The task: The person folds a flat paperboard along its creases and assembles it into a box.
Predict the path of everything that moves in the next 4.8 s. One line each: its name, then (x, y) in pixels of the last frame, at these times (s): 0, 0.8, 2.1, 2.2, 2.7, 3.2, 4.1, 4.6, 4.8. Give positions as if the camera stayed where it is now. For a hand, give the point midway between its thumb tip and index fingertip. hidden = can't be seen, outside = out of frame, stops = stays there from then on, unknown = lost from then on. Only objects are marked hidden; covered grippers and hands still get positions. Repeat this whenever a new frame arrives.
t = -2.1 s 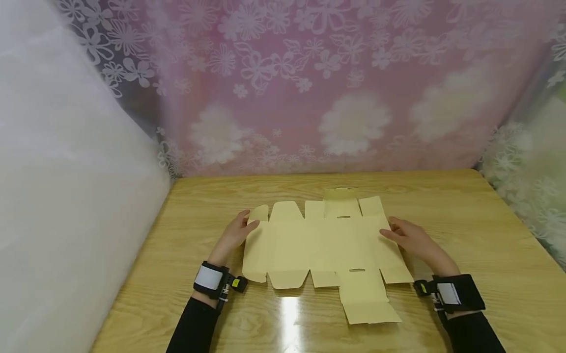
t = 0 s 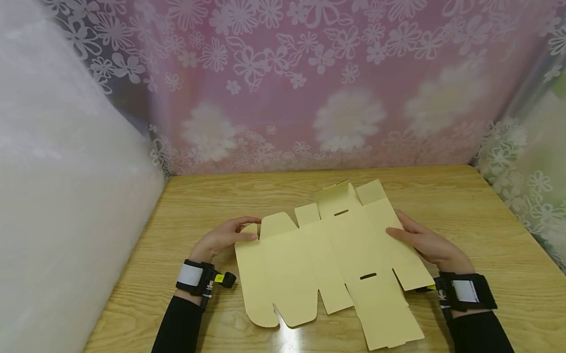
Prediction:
yellow paperboard box blank: (324, 255) (331, 258) (322, 236) (322, 235) (324, 229) (328, 232) (328, 258) (329, 264) (329, 264)
left hand: (263, 226) (274, 245) (264, 235) (264, 235) (265, 234) (269, 240) (291, 248) (298, 254) (300, 255)
right hand: (391, 216) (397, 213) (395, 220) (392, 221) (388, 214) (399, 213) (399, 235) (396, 239) (395, 239)

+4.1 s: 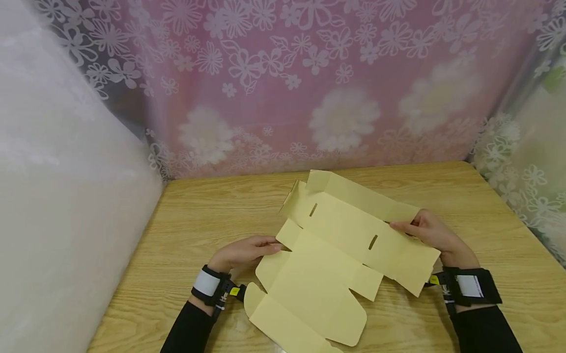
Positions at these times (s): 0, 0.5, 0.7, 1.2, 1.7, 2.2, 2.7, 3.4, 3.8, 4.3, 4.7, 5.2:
yellow paperboard box blank: (327, 257) (328, 263) (328, 263) (324, 262) (309, 234) (307, 226) (314, 230) (320, 231) stops
left hand: (289, 248) (297, 253) (299, 254) (296, 252) (283, 234) (282, 229) (289, 230) (291, 230) (292, 230) (291, 231) (281, 222) (267, 201)
right hand: (396, 232) (393, 236) (393, 236) (395, 228) (391, 211) (367, 218) (361, 233) (352, 231) (350, 226) stops

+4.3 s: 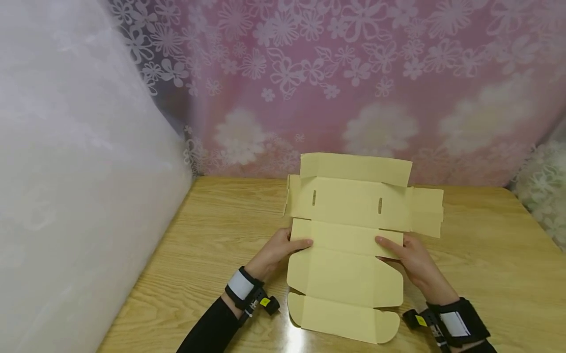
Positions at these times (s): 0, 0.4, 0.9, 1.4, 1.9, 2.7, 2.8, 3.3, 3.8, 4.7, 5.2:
left hand: (316, 238) (307, 228) (295, 205) (305, 170) (334, 166) (337, 174) (337, 175) (332, 179) (331, 185) (337, 189) (337, 194)
right hand: (378, 239) (378, 240) (379, 238) (377, 240) (378, 241) (377, 240) (376, 240) (376, 241) (377, 247) (352, 268) (348, 282)

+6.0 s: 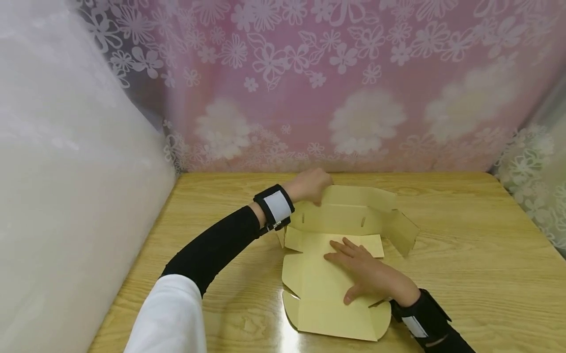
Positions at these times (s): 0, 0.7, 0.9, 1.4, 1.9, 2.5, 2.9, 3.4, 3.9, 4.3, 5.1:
left hand: (329, 195) (323, 204) (324, 202) (322, 204) (323, 205) (324, 213) (324, 220) (319, 220) (316, 223) (313, 229) (313, 230)
right hand: (338, 279) (338, 279) (338, 280) (351, 220) (342, 209) (340, 210) (343, 215) (344, 219) (321, 226) (309, 228) (311, 228)

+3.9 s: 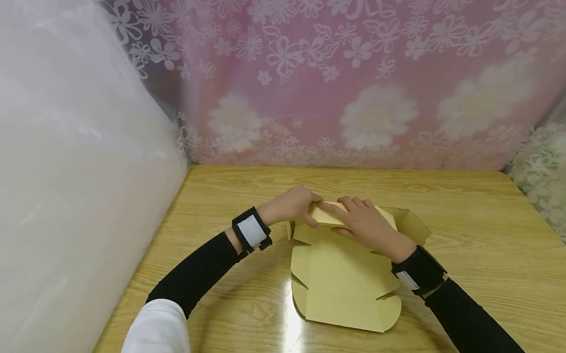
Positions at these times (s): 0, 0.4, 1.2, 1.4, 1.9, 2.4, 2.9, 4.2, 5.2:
left hand: (326, 216) (323, 222) (322, 223) (328, 212) (320, 214) (309, 221) (302, 222) (314, 225) (296, 234)
right hand: (331, 220) (319, 221) (321, 221) (323, 220) (325, 219) (324, 219) (324, 219) (327, 214) (326, 215)

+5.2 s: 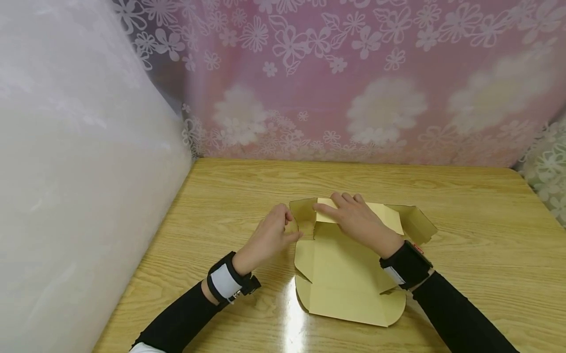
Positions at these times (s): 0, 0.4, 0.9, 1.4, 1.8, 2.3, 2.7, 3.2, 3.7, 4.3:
left hand: (301, 229) (298, 230) (298, 234) (300, 237) (304, 240) (307, 241) (312, 233) (319, 221) (322, 221) (323, 218)

